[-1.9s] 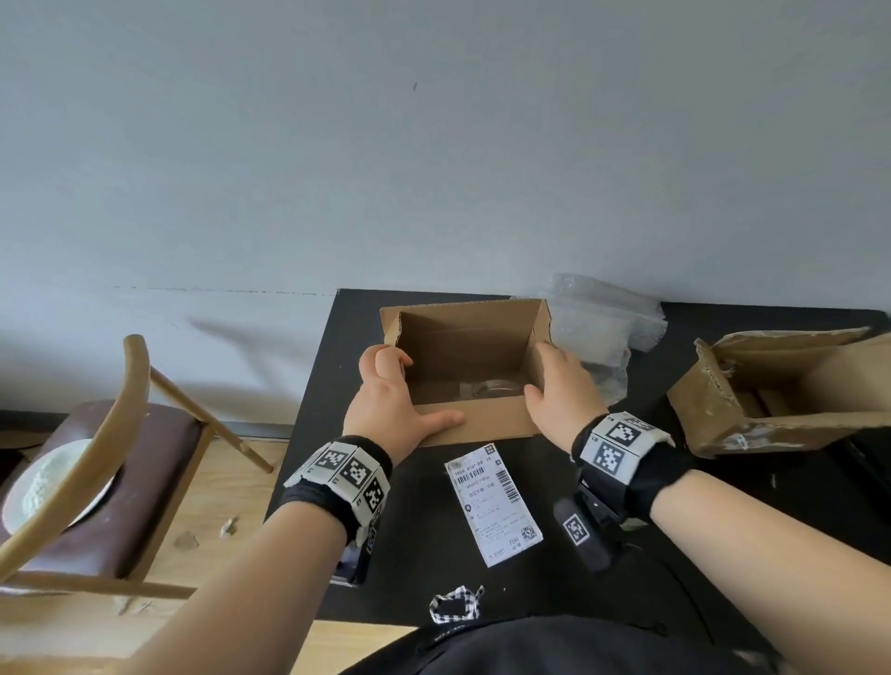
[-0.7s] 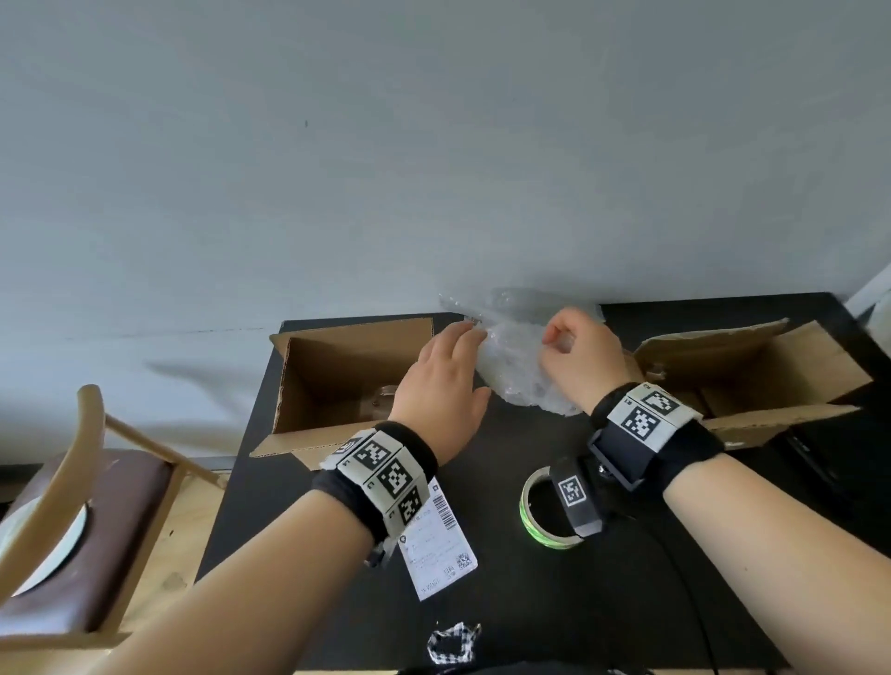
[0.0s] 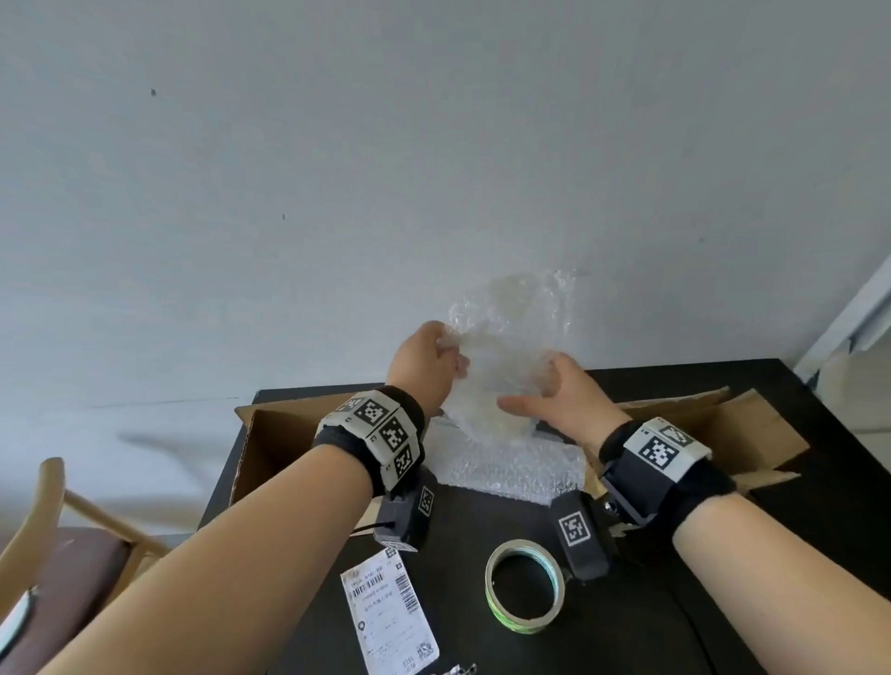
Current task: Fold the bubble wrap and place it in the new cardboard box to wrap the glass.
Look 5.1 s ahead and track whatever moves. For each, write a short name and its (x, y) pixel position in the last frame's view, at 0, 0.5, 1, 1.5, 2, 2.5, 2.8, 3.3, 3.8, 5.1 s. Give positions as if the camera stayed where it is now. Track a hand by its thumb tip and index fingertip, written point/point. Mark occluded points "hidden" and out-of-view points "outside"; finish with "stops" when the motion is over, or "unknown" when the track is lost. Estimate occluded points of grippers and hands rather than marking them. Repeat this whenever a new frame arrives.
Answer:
crumpled clear bubble wrap sheet: (504, 355) (472, 309) (454, 328) (425, 363) (387, 344) (291, 375) (250, 391) (174, 394) (169, 412) (235, 458)
left hand: (446, 344)/(454, 336) (416, 321)/(424, 327) (402, 318)/(394, 326) (382, 323)/(408, 317) (349, 320)/(333, 303) (267, 344)/(270, 313) (238, 363)/(220, 320) (166, 345)/(201, 329) (166, 370)/(208, 376) (254, 486)/(270, 465)
right hand: (490, 396)/(533, 350) (509, 414)/(500, 413) (545, 335)/(522, 299) (419, 346)/(458, 246) (414, 304)/(426, 294) (279, 340)/(308, 367) (239, 366)/(294, 364) (157, 402)/(192, 404) (212, 395)/(213, 400) (268, 441)/(266, 410)

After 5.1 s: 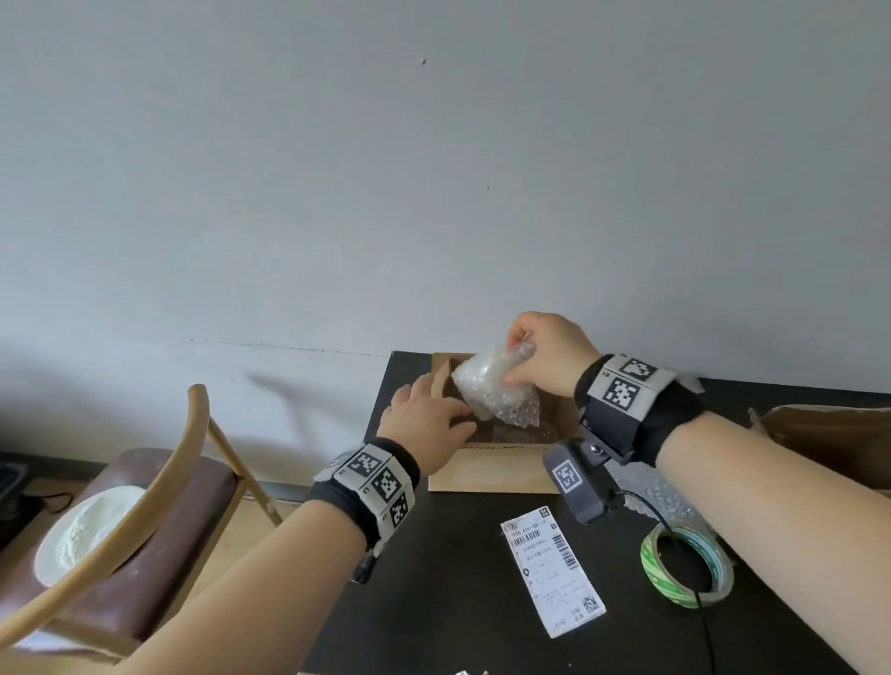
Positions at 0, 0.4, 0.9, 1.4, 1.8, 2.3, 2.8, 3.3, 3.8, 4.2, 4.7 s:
crumpled clear bubble wrap sheet: (497, 385) (453, 421) (448, 432) (452, 428) (476, 424) (510, 418) hidden hidden hidden hidden hidden
clear bubble wrap sheet: (647, 490) (647, 490) (647, 490) (647, 490) (647, 490) (647, 490) (702, 368) (682, 328) (669, 299) (668, 311) (647, 303)
left hand: (471, 421)/(472, 407) (466, 458)/(428, 421) (464, 465)/(425, 420) (466, 461)/(428, 419) (546, 397)/(533, 373) (661, 400)/(650, 396) (660, 350)/(607, 306) (637, 300)/(634, 281) (608, 279)/(603, 286) (578, 281)/(593, 294) (576, 282)/(586, 287)
right hand: (502, 381)/(506, 351) (469, 398)/(460, 402) (475, 431)/(473, 424) (477, 429)/(474, 433) (567, 376)/(553, 388) (664, 478)/(659, 479) (720, 357)/(728, 340) (716, 322)/(723, 323) (708, 298)/(717, 279) (719, 282)/(755, 261) (692, 295)/(686, 321)

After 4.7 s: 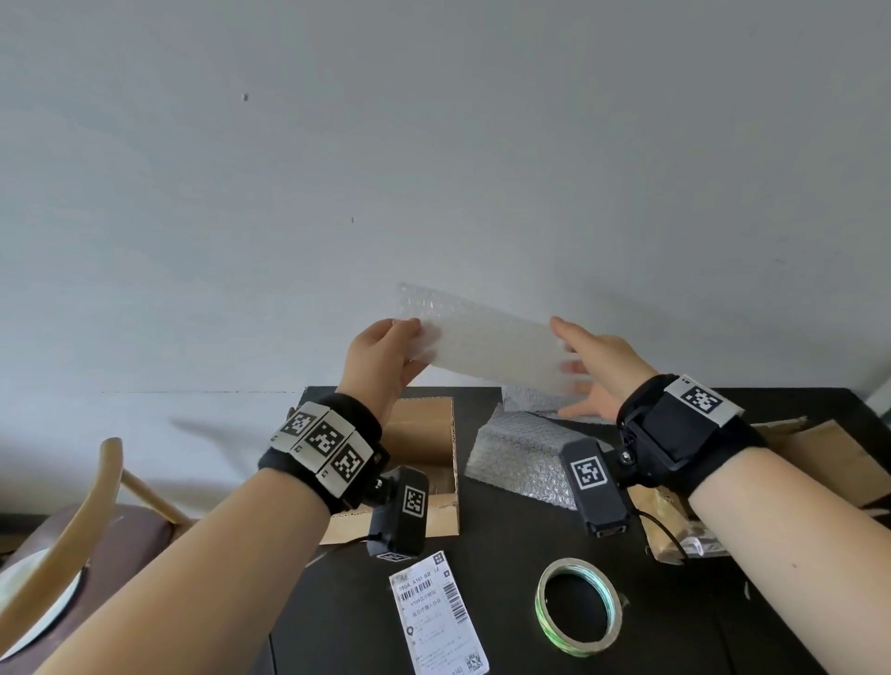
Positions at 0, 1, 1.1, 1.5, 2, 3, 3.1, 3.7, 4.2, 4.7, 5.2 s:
clear bubble wrap sheet: (490, 342) (380, 456) (382, 458) (362, 463) (385, 465) (379, 470) (378, 467) (426, 467) stops
clear bubble wrap sheet: (526, 457) (526, 457) (526, 457) (526, 457) (526, 457) (526, 457) (526, 457) (526, 457) (540, 431) (515, 352) (470, 346)
left hand: (416, 325)/(425, 329) (332, 452)/(344, 436) (357, 459)/(360, 462) (382, 498)/(365, 481) (386, 490)/(370, 490) (371, 486)/(365, 516) (371, 482)/(365, 508) (495, 437)/(506, 429) (533, 435)/(542, 426) (518, 329)/(480, 351) (484, 354)/(473, 350)
right hand: (545, 326)/(554, 349) (421, 455)/(427, 439) (415, 467)/(419, 443) (392, 483)/(396, 485) (405, 488)/(422, 476) (389, 495)/(393, 501) (384, 493)/(391, 502) (541, 466)/(540, 461) (575, 443)/(563, 442) (558, 356)/(562, 337) (466, 342)/(485, 335)

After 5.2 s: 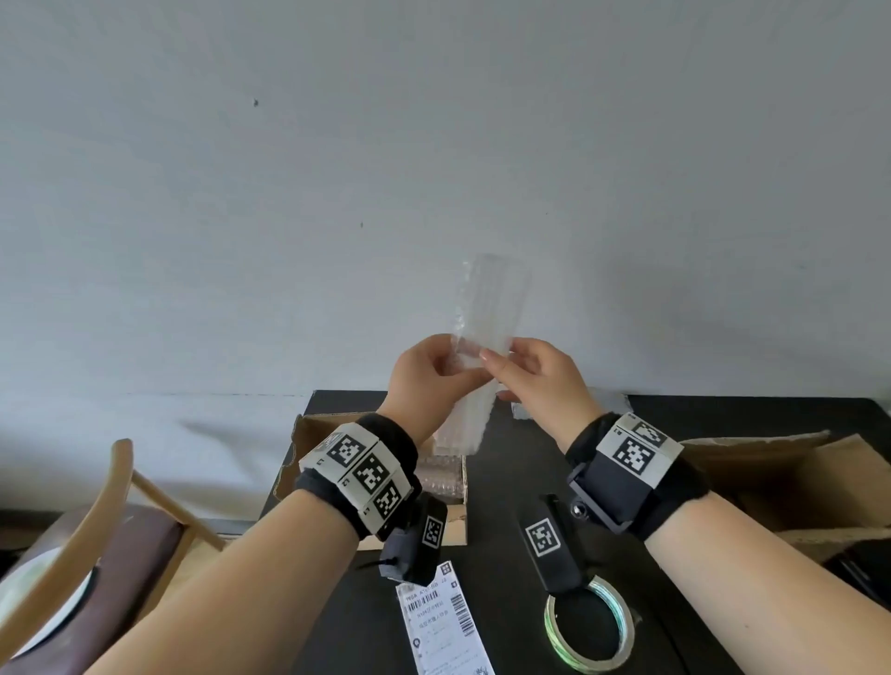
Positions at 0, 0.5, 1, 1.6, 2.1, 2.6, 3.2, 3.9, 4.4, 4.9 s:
clear bubble wrap sheet: (480, 355) (487, 345) (504, 359) (496, 381) (424, 339) (323, 416) (355, 485) (373, 477) stops
left hand: (495, 363)/(484, 359) (441, 336)/(437, 346) (450, 332)/(452, 335) (497, 339)/(482, 343) (424, 351)/(424, 330) (331, 397)/(330, 404) (400, 508)/(373, 510) (394, 505)/(376, 496) (379, 492)/(377, 490) (381, 495)/(369, 486)
right hand: (476, 351)/(496, 342) (539, 336)/(538, 335) (552, 356)/(543, 328) (502, 376)/(506, 315) (405, 438)/(442, 376) (386, 421)/(361, 412) (410, 506)/(414, 496) (424, 482)/(422, 480) (407, 492)/(417, 481) (397, 492)/(424, 475)

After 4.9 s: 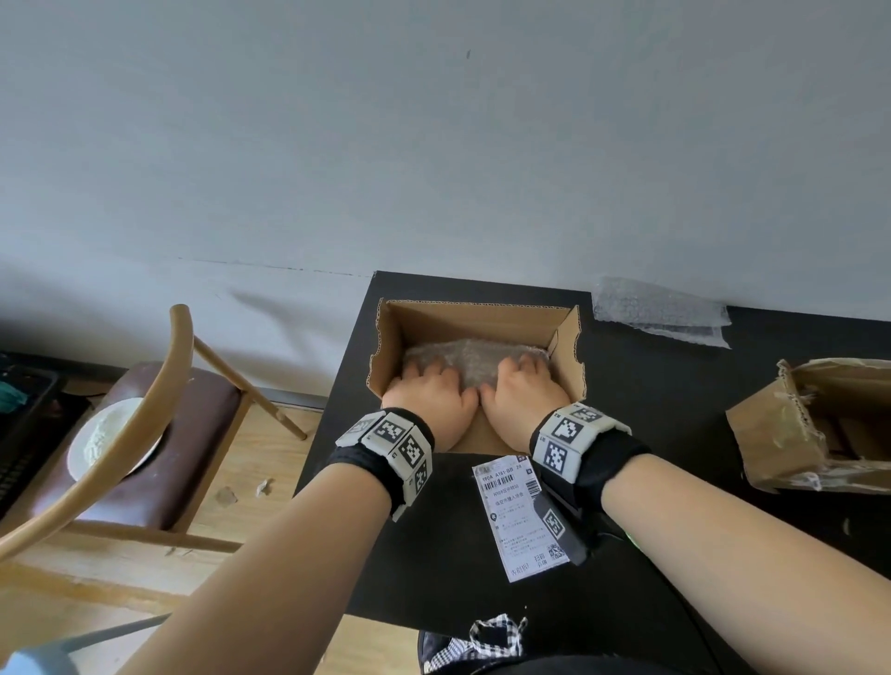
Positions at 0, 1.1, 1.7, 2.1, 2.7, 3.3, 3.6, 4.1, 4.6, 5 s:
clear bubble wrap sheet: (473, 362) (502, 366) (570, 358) stops
clear bubble wrap sheet: (661, 309) (661, 309) (661, 309) (655, 317) (676, 329) (622, 303) (650, 267) (642, 265) (648, 246) (624, 244)
left hand: (470, 384)/(450, 374) (489, 359)/(482, 378) (660, 322)/(647, 322) (651, 322)/(643, 322) (689, 279)/(686, 161) (650, 227)/(657, 222) (645, 245)/(644, 164) (633, 154)/(662, 106) (690, 220)/(618, 187) (675, 229)/(601, 147)
right hand: (485, 383)/(509, 368) (529, 367)/(505, 353) (659, 351)/(656, 338) (657, 340)/(652, 334) (741, 244)/(739, 232) (633, 271)/(646, 186) (688, 221)/(712, 172) (678, 223)/(714, 211) (716, 175)/(689, 203) (688, 206)/(700, 164)

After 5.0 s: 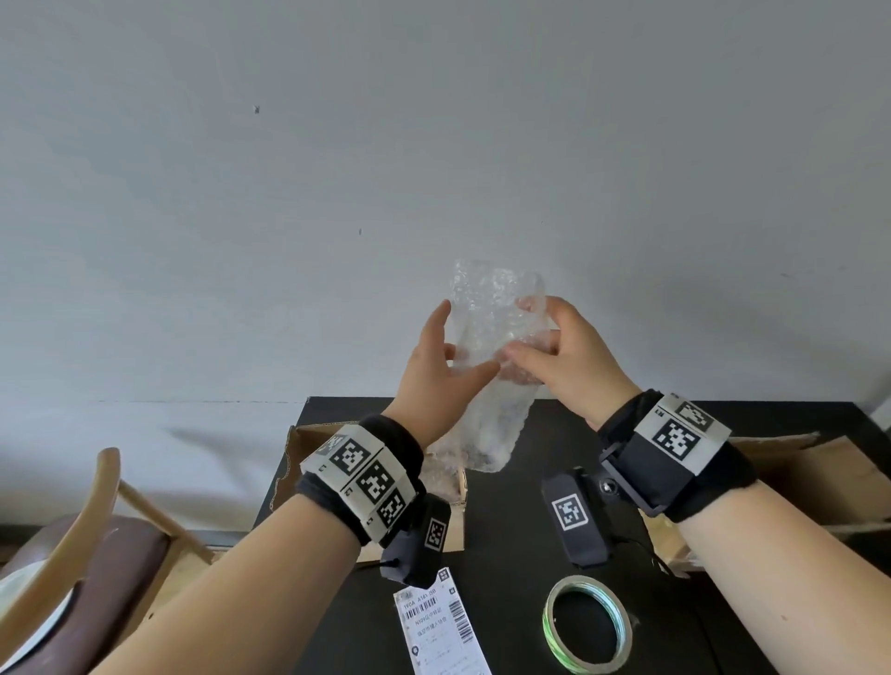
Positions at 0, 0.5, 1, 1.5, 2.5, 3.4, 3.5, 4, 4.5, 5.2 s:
clear bubble wrap sheet: (494, 362) (497, 381) (497, 386) (480, 387) (374, 422) (371, 483) (372, 484) (373, 489) (376, 482) (365, 489)
left hand: (501, 354)/(445, 297) (495, 354)/(466, 310) (524, 388)/(475, 346) (483, 381)/(461, 349) (345, 378)/(364, 400) (398, 553)/(369, 524) (398, 555)/(369, 518) (393, 569)/(357, 550) (391, 540)/(374, 490) (342, 570)/(327, 520)
right hand: (506, 337)/(513, 306) (509, 322)/(520, 324) (514, 333)/(504, 320) (501, 357)/(518, 343) (383, 464)/(399, 418) (399, 503)/(416, 510) (392, 500)/(410, 516) (403, 500)/(414, 530) (393, 506)/(418, 522) (384, 506)/(402, 486)

